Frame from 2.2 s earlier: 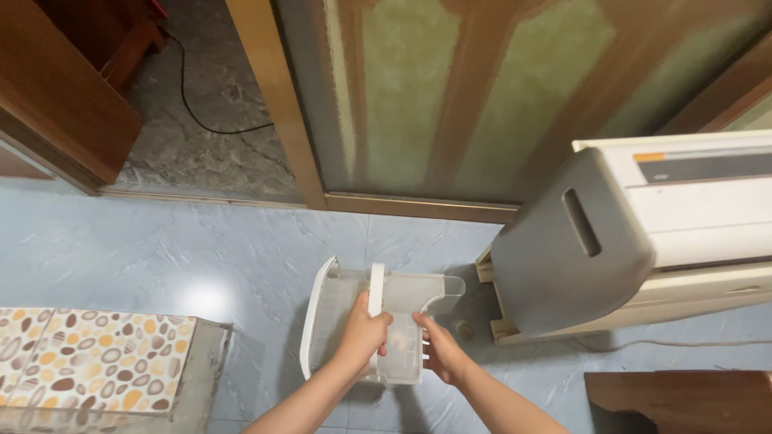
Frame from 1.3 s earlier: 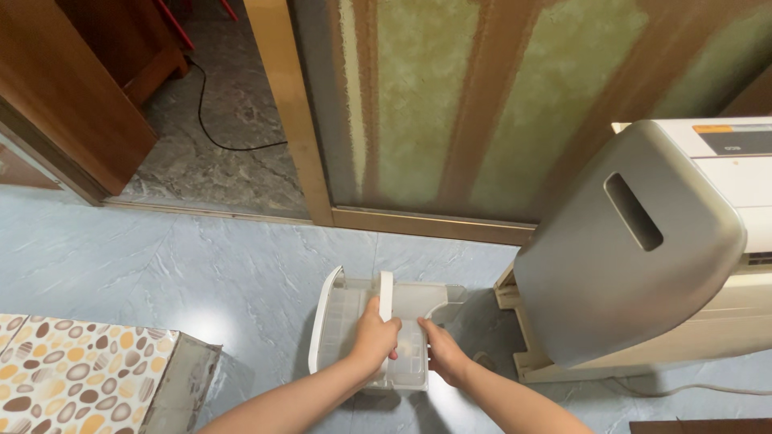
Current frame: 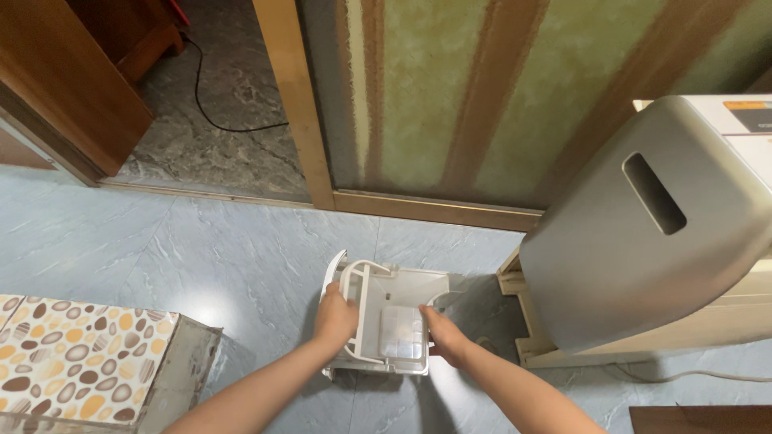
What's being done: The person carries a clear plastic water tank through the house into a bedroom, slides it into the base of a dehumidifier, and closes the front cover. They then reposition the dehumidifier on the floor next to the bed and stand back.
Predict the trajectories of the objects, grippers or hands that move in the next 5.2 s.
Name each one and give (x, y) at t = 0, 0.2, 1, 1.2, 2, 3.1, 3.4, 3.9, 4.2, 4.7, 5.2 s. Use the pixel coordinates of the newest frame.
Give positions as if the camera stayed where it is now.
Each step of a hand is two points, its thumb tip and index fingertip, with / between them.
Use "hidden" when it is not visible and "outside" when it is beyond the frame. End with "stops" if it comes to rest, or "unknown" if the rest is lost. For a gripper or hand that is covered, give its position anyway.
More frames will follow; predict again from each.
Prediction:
small clear plastic cap: (486, 345) (486, 345) hidden hidden hidden (489, 299) (477, 279) (467, 280) (467, 287) stops
left hand: (349, 301)/(341, 286) (339, 305)/(335, 295) (336, 305)/(328, 277) (338, 303)/(327, 276) (333, 309)/(328, 269) (377, 321)/(384, 291) (377, 318)/(383, 290) (374, 317)/(380, 290) (369, 319)/(377, 291) (362, 319)/(368, 294) (362, 320)/(367, 298)
right hand: (421, 304)/(410, 312) (420, 304)/(412, 311) (421, 305)/(413, 313) (421, 306)/(411, 314) (439, 292)/(431, 317) (479, 294)/(485, 283) (479, 272)/(487, 263) (462, 288)/(472, 255) (462, 294)/(464, 268) (456, 298)/(457, 274) (456, 299)/(459, 275)

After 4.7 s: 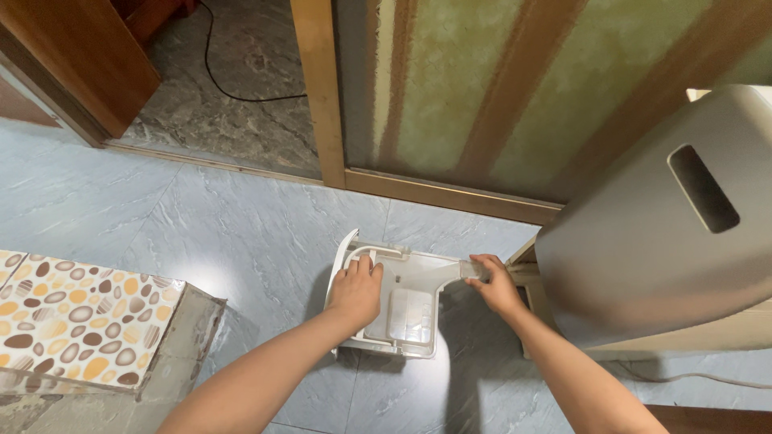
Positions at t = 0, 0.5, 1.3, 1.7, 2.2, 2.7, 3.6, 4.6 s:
left hand: (368, 293)/(376, 268) (369, 293)/(375, 272) (364, 279)/(349, 244) (365, 282)/(349, 248) (366, 283)/(350, 247) (366, 284)/(349, 250) (343, 277)/(349, 245) (352, 270)/(353, 245)
right hand: (464, 279)/(466, 255) (463, 280)/(467, 256) (464, 283)/(464, 258) (462, 282)/(463, 256) (472, 262)/(469, 264) (470, 262)/(468, 266) (462, 253)/(468, 268) (420, 295)/(423, 297)

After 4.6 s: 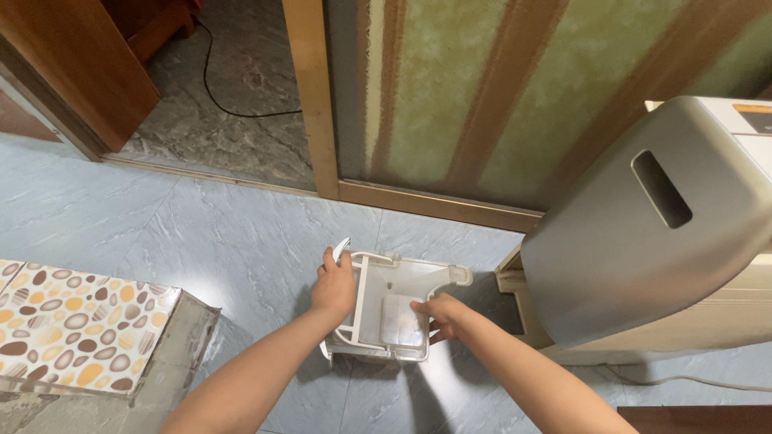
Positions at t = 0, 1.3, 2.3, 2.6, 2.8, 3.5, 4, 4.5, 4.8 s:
clear plastic water tank: (381, 307) (382, 306) (382, 305) (381, 306) (380, 305) (430, 304) (451, 303) (470, 299) (474, 299)
small clear plastic cap: (458, 275) (459, 276) (460, 274) (461, 275) (460, 274) (510, 269) hidden hidden hidden
left hand: (344, 279)/(345, 255) (346, 283)/(343, 249) (348, 296)/(332, 249) (337, 301)/(320, 271) (336, 306)/(319, 277) (390, 296)/(372, 276) (414, 298)/(394, 280) (441, 299)/(419, 282) (452, 299)/(429, 283)
right hand: (410, 304)/(414, 306) (410, 302)/(414, 306) (410, 303)/(415, 310) (409, 303)/(414, 313) (408, 303)/(412, 312) (452, 292)/(459, 298) (476, 294)/(487, 300) (468, 318)/(489, 299) (472, 317)/(491, 299)

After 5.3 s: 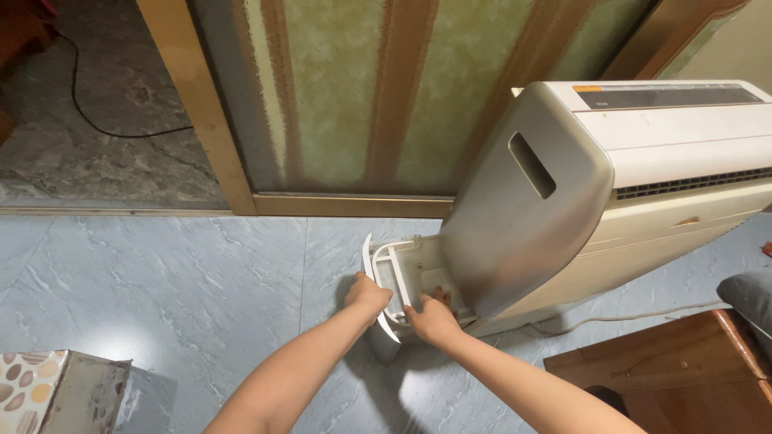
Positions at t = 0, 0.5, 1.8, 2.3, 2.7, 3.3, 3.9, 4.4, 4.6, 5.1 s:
clear plastic water tank: (407, 287) (409, 286) (417, 288) (425, 291) (431, 289) (436, 291) (439, 295) (442, 294) (440, 293) (432, 296)
left hand: (390, 294)/(364, 282) (396, 293)/(370, 281) (419, 291)/(393, 280) (417, 294)/(399, 281) (420, 290)/(402, 277) (434, 282)/(417, 270) (439, 285)/(426, 275) stops
right hand: (406, 308)/(421, 292) (391, 312)/(420, 291) (443, 253)/(440, 223) (537, 162)/(570, 117) (556, 155)/(580, 102) (559, 151)/(583, 105) (566, 154)/(588, 112) (568, 153)/(589, 110) (554, 153)/(574, 108) (441, 266)/(441, 236)

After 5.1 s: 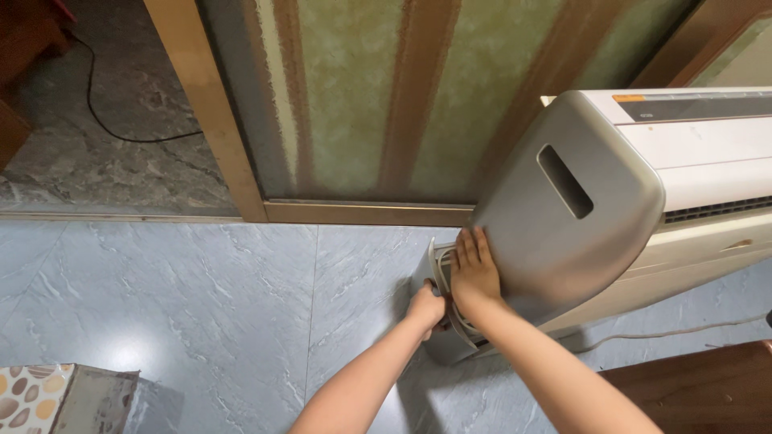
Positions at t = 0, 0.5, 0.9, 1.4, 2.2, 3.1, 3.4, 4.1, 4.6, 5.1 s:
clear plastic water tank: (446, 306) (447, 306) (454, 295) (453, 297) (456, 302) stops
left hand: (452, 295)/(440, 282) (422, 309)/(424, 285) (421, 247)/(426, 256) (401, 288)/(424, 249) (404, 281)/(439, 259) (413, 290)/(442, 259) (431, 291)/(439, 257) (451, 289)/(439, 242) (459, 285)/(435, 266) (460, 285)/(444, 263)
right hand: (457, 276)/(457, 244) (420, 311)/(414, 281) (439, 333)/(435, 304) (419, 322)/(424, 295) (415, 345)/(447, 316) (414, 356)/(452, 318) (422, 353)/(452, 315) (432, 329)/(452, 298) (457, 331)/(457, 296) (462, 323)/(465, 290)

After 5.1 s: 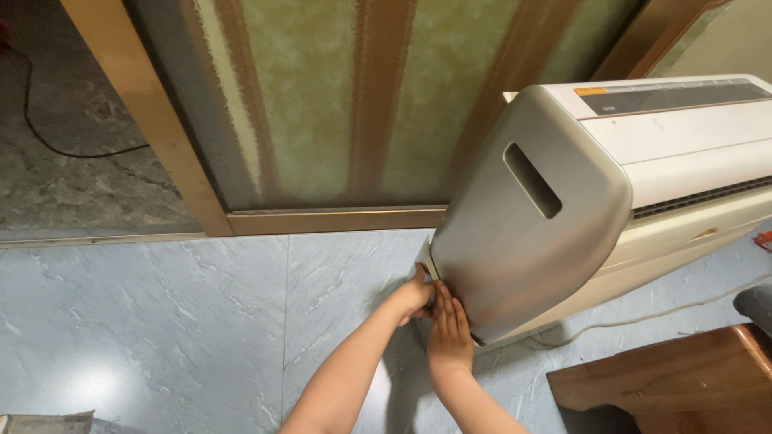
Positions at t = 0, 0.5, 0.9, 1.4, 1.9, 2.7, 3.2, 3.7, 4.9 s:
left hand: (435, 285)/(417, 263) (435, 282)/(418, 262) (432, 281)/(418, 261) (438, 267)/(422, 260) (439, 256)/(440, 260) (449, 275)/(432, 271) (455, 264)/(430, 268) (454, 264)/(430, 270) (442, 286)/(430, 287)
right hand: (438, 324)/(439, 289) (441, 324)/(437, 289) (440, 323)/(436, 288) (441, 323)/(440, 289) (438, 306)/(435, 264) (534, 158)/(536, 95) (525, 137)/(530, 90) (526, 144)/(528, 92) (532, 135)/(535, 94)

